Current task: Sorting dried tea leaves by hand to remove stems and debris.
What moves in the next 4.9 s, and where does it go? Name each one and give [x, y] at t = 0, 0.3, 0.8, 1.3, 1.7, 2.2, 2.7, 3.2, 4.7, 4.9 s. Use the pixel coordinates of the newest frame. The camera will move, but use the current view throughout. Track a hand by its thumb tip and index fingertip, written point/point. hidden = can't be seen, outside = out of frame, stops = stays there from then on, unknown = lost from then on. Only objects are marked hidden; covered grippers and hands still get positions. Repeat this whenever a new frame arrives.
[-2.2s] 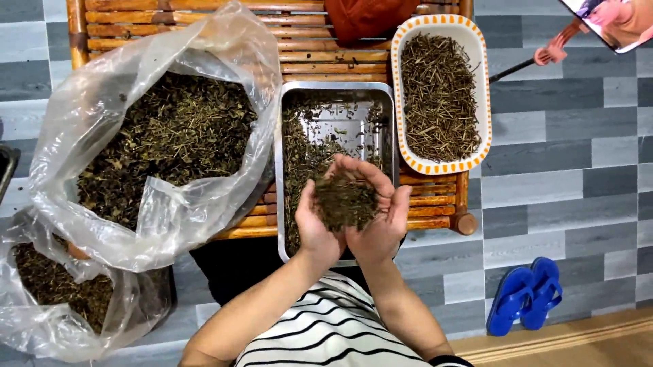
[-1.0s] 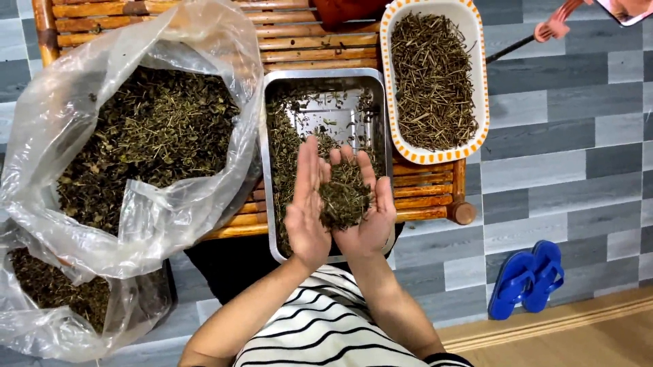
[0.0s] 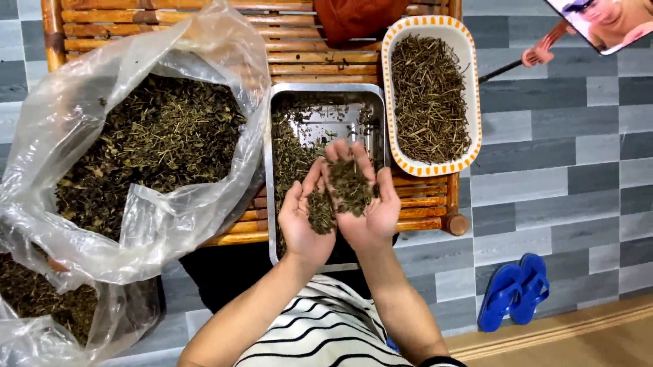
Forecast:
handful of dried tea leaves: [341, 194] [343, 199] [330, 214] hidden hidden hidden [321, 199] [325, 194] [300, 196] [191, 156]
left hand: [297, 183]/[320, 160] [301, 186]/[326, 163] [307, 184]/[333, 159] [308, 190]/[331, 168] [308, 182]/[334, 158] [312, 186]/[341, 160] [306, 172]/[337, 144] [301, 167]/[331, 140] [291, 170]/[319, 146] [164, 125]/[212, 85]
right hand: [386, 165]/[356, 141] [395, 173]/[365, 155] [367, 218]/[332, 180] [335, 193]/[338, 148] [346, 201]/[336, 160] [353, 198]/[343, 152] [349, 201]/[341, 147] [410, 193]/[381, 154] [413, 159]/[406, 161] [432, 154]/[437, 143]

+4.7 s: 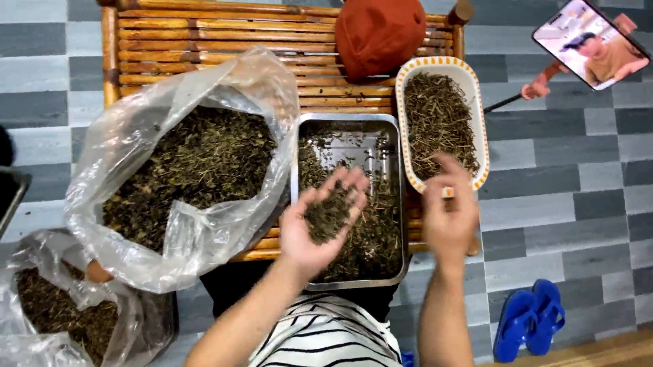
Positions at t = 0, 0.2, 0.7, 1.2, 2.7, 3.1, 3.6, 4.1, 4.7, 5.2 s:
handful of dried tea leaves: [328, 214] [245, 174] hidden hidden hidden hidden hidden hidden hidden hidden
left hand: [320, 190]/[345, 169] [228, 148]/[265, 116] [224, 157]/[218, 113] [367, 231]/[365, 190] [335, 204]/[362, 185] [318, 204]/[347, 179] [322, 204]/[352, 177] [313, 210]/[339, 172] [302, 204]/[333, 173] [305, 208]/[335, 173]
right hand: [432, 181]/[426, 183] [449, 177]/[453, 167] [324, 252]/[340, 193] [334, 231]/[335, 217] [415, 219]/[393, 189] [415, 220]/[387, 186] [416, 226]/[393, 187] [413, 215]/[383, 178] [423, 217]/[386, 177] [424, 216]/[390, 176]

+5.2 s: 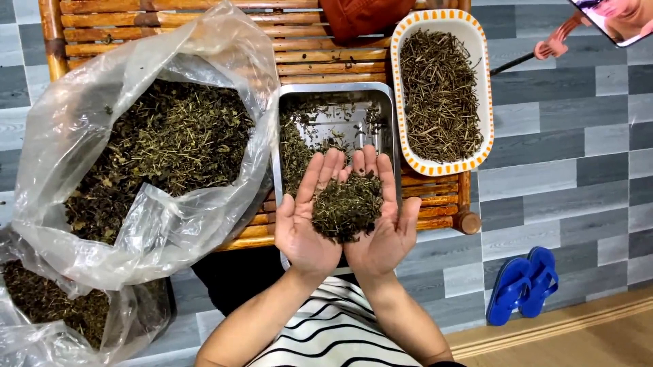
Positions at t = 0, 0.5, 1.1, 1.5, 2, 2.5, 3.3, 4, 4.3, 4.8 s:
handful of dried tea leaves: [347, 207] [343, 205] [343, 203] [344, 204] [342, 201] [344, 202] [340, 198] [339, 198] [341, 196] [329, 206]
left hand: [287, 195]/[320, 154] [312, 190]/[339, 160] [322, 177]/[349, 150] [320, 176]/[354, 150] [328, 179]/[358, 152] [328, 182]/[358, 162] [323, 169]/[347, 157] [322, 178]/[346, 163] [318, 175]/[347, 155] [315, 159]/[347, 154]
right hand: [422, 198]/[384, 154] [404, 214]/[339, 157] [401, 203]/[378, 165] [404, 206]/[386, 157] [342, 206]/[347, 179] [368, 187]/[359, 172] [375, 179]/[353, 157] [371, 169]/[350, 162] [380, 174]/[358, 143] [305, 243]/[316, 185]

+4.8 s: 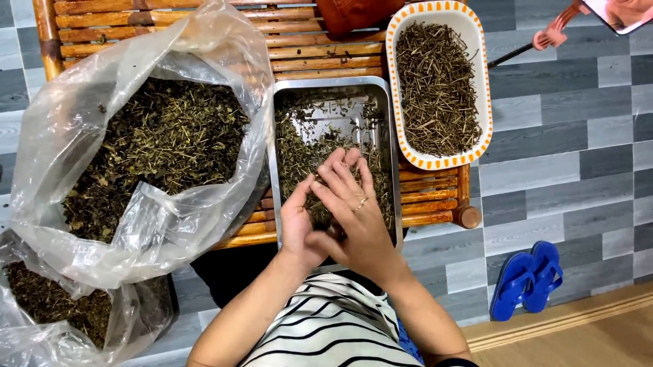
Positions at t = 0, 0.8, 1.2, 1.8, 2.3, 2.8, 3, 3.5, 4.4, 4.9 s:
handful of dried tea leaves: [324, 204] [338, 191] [342, 188] [340, 184] [338, 184] [338, 185] [338, 187] [340, 191] stops
left hand: [309, 157]/[342, 151] [321, 176]/[346, 158] [324, 174]/[350, 156] [321, 175]/[346, 153] [319, 178]/[344, 156] [322, 179]/[344, 162] [318, 178]/[340, 163] [323, 176]/[349, 163] [332, 181]/[354, 170] [333, 179]/[353, 170]
right hand: [300, 241]/[311, 183] [362, 174]/[349, 171] [390, 172]/[363, 157] [355, 204]/[355, 193] [335, 205]/[331, 200] [333, 207]/[327, 207] [328, 207]/[331, 208] [332, 213]/[342, 212] [331, 209]/[348, 210] [328, 216]/[343, 210]

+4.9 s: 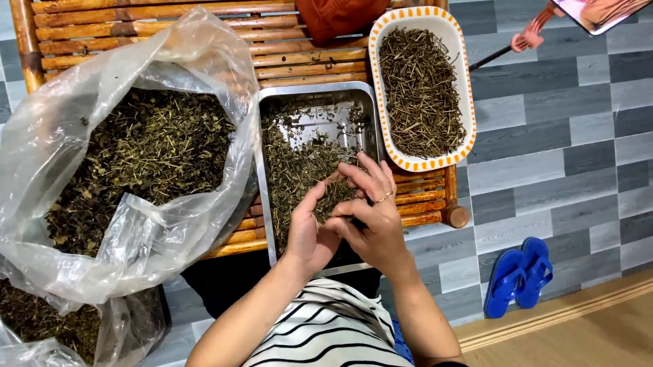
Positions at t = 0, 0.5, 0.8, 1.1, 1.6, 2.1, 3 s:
handful of dried tea leaves: [334, 198] [335, 201] [321, 203] [325, 202] [327, 215] [326, 215] [322, 221]
left hand: [322, 185]/[343, 175] [320, 180]/[349, 170] [312, 179]/[344, 158] [306, 179]/[338, 155] [312, 182]/[343, 166] [316, 184]/[343, 174] [317, 180]/[323, 205]
right hand: [318, 222]/[333, 215] [445, 145]/[468, 117] [327, 242]/[319, 203] [324, 276]/[314, 241] [319, 205]/[320, 194] [329, 205]/[335, 208] [435, 137]/[437, 130]

